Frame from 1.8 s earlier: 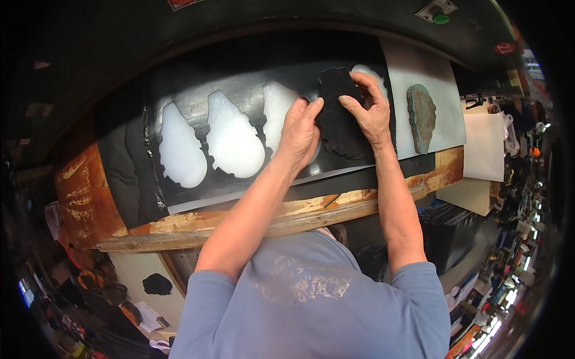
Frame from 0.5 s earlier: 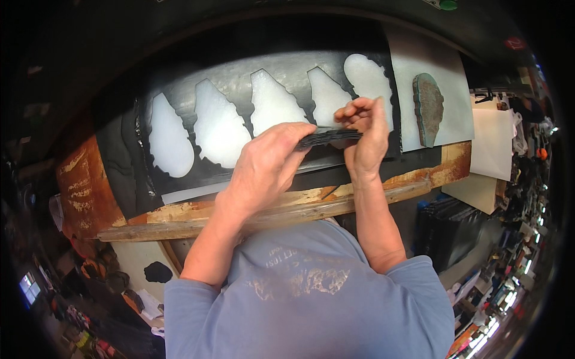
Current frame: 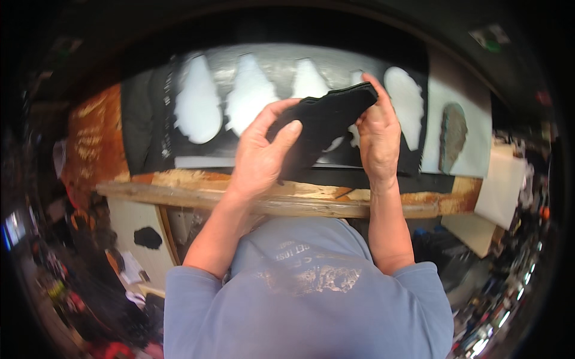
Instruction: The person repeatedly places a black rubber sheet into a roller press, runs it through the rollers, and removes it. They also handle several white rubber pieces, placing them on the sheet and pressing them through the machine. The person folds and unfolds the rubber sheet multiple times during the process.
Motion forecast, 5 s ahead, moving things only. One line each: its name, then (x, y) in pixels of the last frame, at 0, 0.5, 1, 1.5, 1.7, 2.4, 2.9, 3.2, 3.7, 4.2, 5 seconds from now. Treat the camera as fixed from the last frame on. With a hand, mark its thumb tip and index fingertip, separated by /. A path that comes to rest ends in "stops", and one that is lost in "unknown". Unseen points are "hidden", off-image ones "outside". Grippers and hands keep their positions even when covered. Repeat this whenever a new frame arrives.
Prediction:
sole-shaped cutting die: (453, 136) (453, 136) (453, 136) (453, 136) (453, 136) (459, 119) (463, 124) (341, 80) (237, 57) (231, 56) hidden
large black rubber sheet: (287, 103) (287, 103) (287, 103) (287, 103) (287, 103) (314, 85) (319, 101) (295, 90) (324, 93) (323, 105) (323, 105)
stack of black rubber sole pieces: (319, 126) (158, 193) (162, 228) (141, 234) stops
wooden sliding press table: (287, 193) (287, 193) (287, 193) (287, 193) (287, 193) (287, 193) (287, 193) (287, 193) (287, 193) (258, 166) (309, 159)
left hand: (299, 125)/(301, 104) (151, 218)/(152, 210) (160, 241)/(162, 239) (171, 184)/(157, 168) (322, 175)/(331, 138) (362, 163)/(370, 150) (368, 227)/(366, 217) (234, 107)/(232, 85) (219, 97)/(208, 68) (209, 106)/(205, 81) (246, 143)/(238, 132)
right hand: (374, 104)/(358, 84) (265, 95)/(263, 81) (282, 88)/(284, 82) (269, 98)/(269, 94) (408, 98)/(416, 90) (445, 129)/(465, 111) (462, 133)/(473, 104) (341, 105)/(352, 57) (238, 90)/(237, 58) (239, 95)/(249, 57) (412, 123)/(408, 133)

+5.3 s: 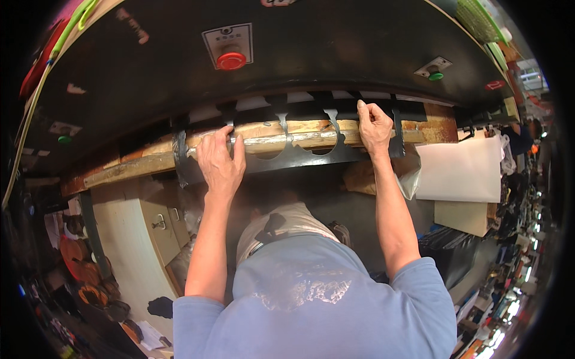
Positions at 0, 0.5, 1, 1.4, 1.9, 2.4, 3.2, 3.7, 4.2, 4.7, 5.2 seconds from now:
sole-shaped cutting die: hidden hidden (228, 117) (283, 123) (279, 117) hidden hidden (278, 125) (317, 96) (321, 101) (321, 103)
wooden sliding press table: (274, 136) (261, 153) (273, 205) (273, 205) (292, 210) (315, 197) (304, 184) (283, 199) stops
left hand: (239, 138)/(230, 126) (245, 154)/(238, 142) (217, 152)/(207, 129) (222, 164)/(213, 141) (272, 208)/(273, 201) (260, 190)/(259, 189) (285, 187)/(281, 187) (251, 162)/(254, 147) (258, 134)/(252, 108) (257, 134)/(254, 109) (264, 159)/(263, 140)
right hand: (359, 101)/(362, 115) (333, 101)/(333, 111) (230, 152)/(228, 113) (284, 157)/(284, 127) (272, 149)/(275, 121) (434, 100)/(428, 106) (370, 144)/(366, 152) (264, 138)/(276, 105) (319, 124)/(324, 92) (315, 129)/(323, 103) (311, 126)/(320, 103)

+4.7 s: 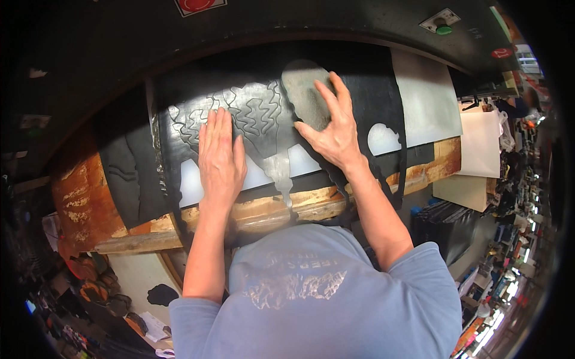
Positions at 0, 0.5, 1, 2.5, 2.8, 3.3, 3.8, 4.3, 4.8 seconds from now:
sole-shaped cutting die: (308, 92) (307, 95) (309, 120) (299, 100) (364, 93) (357, 97) (356, 106) hidden hidden
wooden sliding press table: (274, 211) (274, 211) (300, 193) (299, 208) (299, 208) (299, 208) (307, 203) (309, 192) (309, 186)
left hand: (235, 138)/(227, 111) (245, 170)/(241, 150) (265, 191)/(263, 188) (277, 131)/(275, 103) (276, 146)/(270, 116) (280, 140)/(275, 111) (278, 201)/(281, 200) (270, 183)/(265, 189) (273, 177)/(265, 182)
right hand: (303, 125)/(310, 94) (297, 121)/(307, 94) (459, 72)/(450, 74) (287, 127)/(293, 91) (349, 110)/(364, 81) (337, 110)/(351, 90) (351, 119)/(366, 104) (407, 130)/(405, 131) (375, 144)/(376, 150)

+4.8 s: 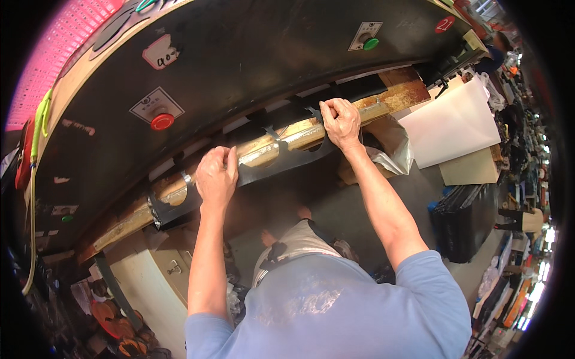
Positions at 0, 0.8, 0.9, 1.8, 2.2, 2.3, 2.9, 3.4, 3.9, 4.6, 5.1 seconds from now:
sole-shaped cutting die: hidden (295, 117) (296, 119) (357, 122) stops
stack of black rubber sole pieces: hidden hidden hidden (188, 181) (190, 179) (190, 180) (194, 145) (229, 161) (225, 166) (274, 141) (272, 144)
wooden sliding press table: (265, 151) (284, 222) (283, 225) (245, 242) stops
left hand: (233, 151)/(227, 157) (252, 218)/(247, 220) (255, 223)/(250, 225) (184, 209)/(167, 203) (188, 222)/(185, 218) (188, 221)/(190, 215) (188, 219)/(183, 212) (222, 212)/(229, 205) (227, 202)/(230, 194) (259, 199)/(271, 195) (268, 188)/(280, 188)
right hand: (322, 105)/(326, 110) (281, 126)/(297, 96) (283, 130)/(296, 99) (276, 157)/(272, 131) (210, 210)/(196, 187) (210, 210)/(196, 188) (203, 139)/(217, 152) (255, 183)/(240, 175) (243, 190)/(236, 174) (298, 159)/(283, 149) (293, 184)/(283, 160)

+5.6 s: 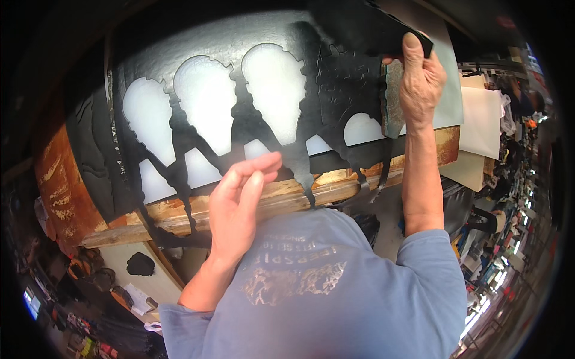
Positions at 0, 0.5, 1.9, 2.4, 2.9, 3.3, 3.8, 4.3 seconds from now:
sole-shaped cutting die: (394, 97) (394, 97) (394, 97) (394, 97) (394, 97) (394, 97) (401, 88) (403, 84)
large black rubber sheet: (247, 103) (247, 103) (247, 103) (247, 103) (247, 103) (247, 103) (249, 89) (260, 79)
stack of black rubber sole pieces: (368, 27) (342, 72) (270, 98) (129, 267) (144, 260) (136, 270) stops
left hand: (262, 171)/(274, 157) (316, 111)/(318, 114) (247, 114)/(259, 109) (128, 275)/(126, 268) (140, 263)/(139, 259) (113, 259)/(107, 254) (245, 72)/(215, 39) (286, 140)/(250, 98)
right hand: (398, 40)/(390, 34) (343, 117)/(344, 98) (296, 169)/(275, 146) (293, 93)/(286, 85) (308, 78)/(302, 70) (295, 94)/(292, 82) (381, 84)/(410, 64) (390, 90)/(406, 56)

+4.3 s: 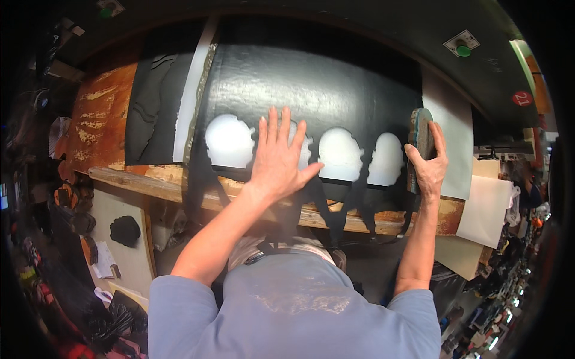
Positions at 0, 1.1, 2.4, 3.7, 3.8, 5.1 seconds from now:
sole-shaped cutting die: (420, 145) (254, 121) (234, 110) (234, 110) (234, 110) (266, 141)
large black rubber sheet: (310, 112) (317, 132) stops
wooden sliding press table: (301, 214) (301, 214) (282, 199) (241, 193) (236, 197) (255, 220)
left hand: (316, 165)/(302, 120) (208, 137)/(204, 111) (247, 180)/(238, 189) (233, 182)/(231, 184) (216, 180)/(218, 175) (233, 207)/(232, 209)
right hand: (408, 147)/(427, 124) (279, 119)/(249, 97) (473, 114)/(457, 112) (252, 146)/(257, 131) (232, 151)/(238, 126) (253, 172)/(258, 137)

